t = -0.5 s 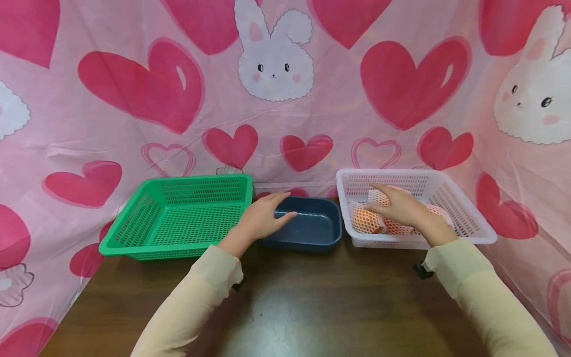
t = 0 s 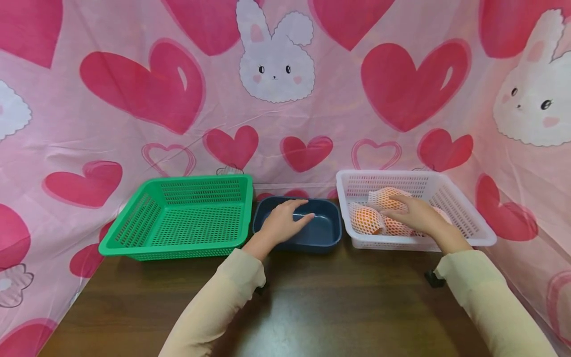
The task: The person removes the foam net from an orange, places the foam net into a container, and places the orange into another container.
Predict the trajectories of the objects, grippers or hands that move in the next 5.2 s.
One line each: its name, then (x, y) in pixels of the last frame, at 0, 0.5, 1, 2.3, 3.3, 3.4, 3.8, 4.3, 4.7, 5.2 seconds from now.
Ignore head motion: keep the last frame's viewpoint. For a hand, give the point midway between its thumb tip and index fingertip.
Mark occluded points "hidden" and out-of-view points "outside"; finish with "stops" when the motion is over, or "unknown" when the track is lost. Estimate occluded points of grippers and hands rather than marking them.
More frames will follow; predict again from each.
orange: (395, 224) (395, 224) (395, 224) (393, 223) (399, 223) (399, 223) (402, 221) (403, 216) (400, 211) (396, 206)
white foam net: (395, 224) (395, 224) (395, 224) (393, 222) (397, 222) (398, 223) (400, 220) (401, 215) (398, 211) (394, 205)
left hand: (311, 210) (329, 208) (343, 214) (348, 220) (349, 224) stops
right hand: (389, 205) (394, 212) (391, 217) (391, 224) (401, 223) (402, 223) (404, 223) (404, 217) (399, 214) (393, 208)

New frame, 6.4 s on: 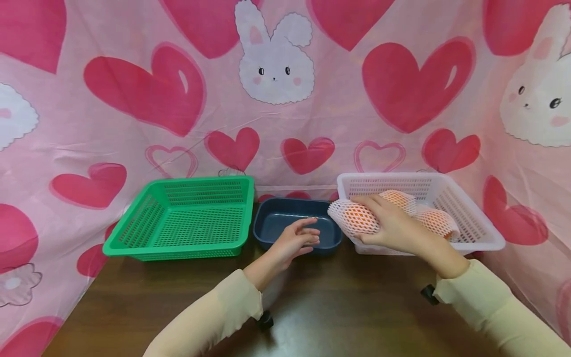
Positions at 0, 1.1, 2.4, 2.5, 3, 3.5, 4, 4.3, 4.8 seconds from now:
orange: (358, 217) (325, 257) (301, 275) (300, 275) (305, 281) (308, 286) stops
white foam net: (354, 217) (321, 258) (297, 276) (297, 276) (304, 282) stops
left hand: (318, 230) (296, 258) (286, 276) (286, 275) (291, 275) stops
right hand: (355, 220) (319, 256) (297, 277) (296, 278) (300, 278) (302, 268) (304, 276) stops

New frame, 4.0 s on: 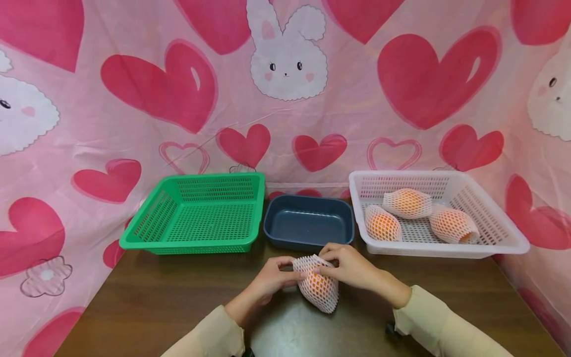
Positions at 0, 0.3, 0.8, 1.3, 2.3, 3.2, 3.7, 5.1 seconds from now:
orange: (318, 285) (319, 286) (320, 284) (320, 285) (306, 287) (307, 284) (302, 284) (292, 285)
white foam net: (316, 283) (318, 284) (318, 280) (317, 280) (307, 282) (307, 274) (303, 273) (295, 265)
left hand: (307, 273) (306, 276) (305, 273) (313, 278) (304, 274) (304, 275) (301, 274) (293, 276)
right hand: (315, 274) (316, 273) (315, 273) (315, 275) (311, 283) (310, 281) (311, 286) (302, 281)

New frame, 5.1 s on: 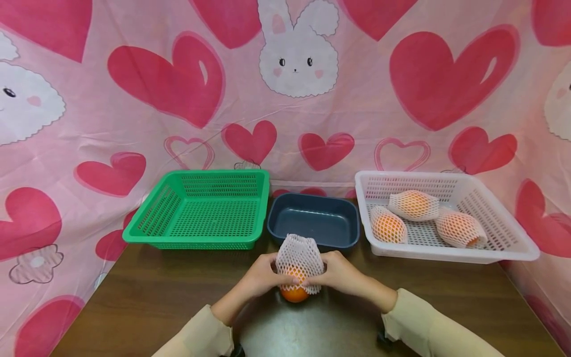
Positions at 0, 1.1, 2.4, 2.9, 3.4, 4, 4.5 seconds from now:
orange: (295, 285) (292, 292) (295, 289) (296, 287) (295, 285) (283, 272) (257, 261)
white foam net: (299, 264) (296, 253) (306, 220) stops
left hand: (296, 275) (300, 271) (308, 282) (307, 292) (305, 291) (294, 273) (267, 261)
right hand: (305, 281) (300, 265) (311, 225) (317, 222) (318, 228) (313, 217) (300, 221)

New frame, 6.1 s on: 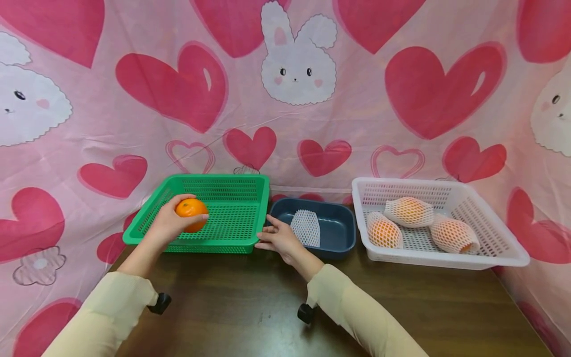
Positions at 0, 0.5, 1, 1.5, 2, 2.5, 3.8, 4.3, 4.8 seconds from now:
orange: (191, 215) (184, 216) (180, 215) (180, 222) (179, 225) (178, 227) stops
left hand: (197, 206) (188, 208) (181, 207) (181, 217) (179, 224) (177, 226) (177, 220) (182, 207) (197, 200)
right hand: (261, 226) (265, 228) (265, 228) (265, 227) (265, 228) (265, 228) (267, 227) (272, 226) (292, 226)

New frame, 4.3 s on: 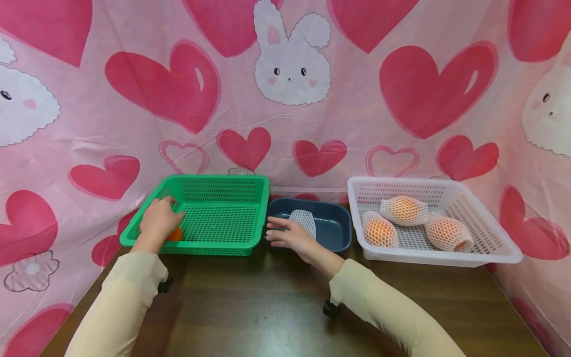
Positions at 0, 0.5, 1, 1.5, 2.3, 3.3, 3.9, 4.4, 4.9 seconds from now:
left hand: (176, 209) (191, 202) (220, 203) (246, 210) (288, 215) (338, 232) (358, 227) stops
right hand: (268, 227) (288, 227) (320, 229) (344, 228) (378, 220) (385, 217) (380, 221) (376, 225) (377, 227)

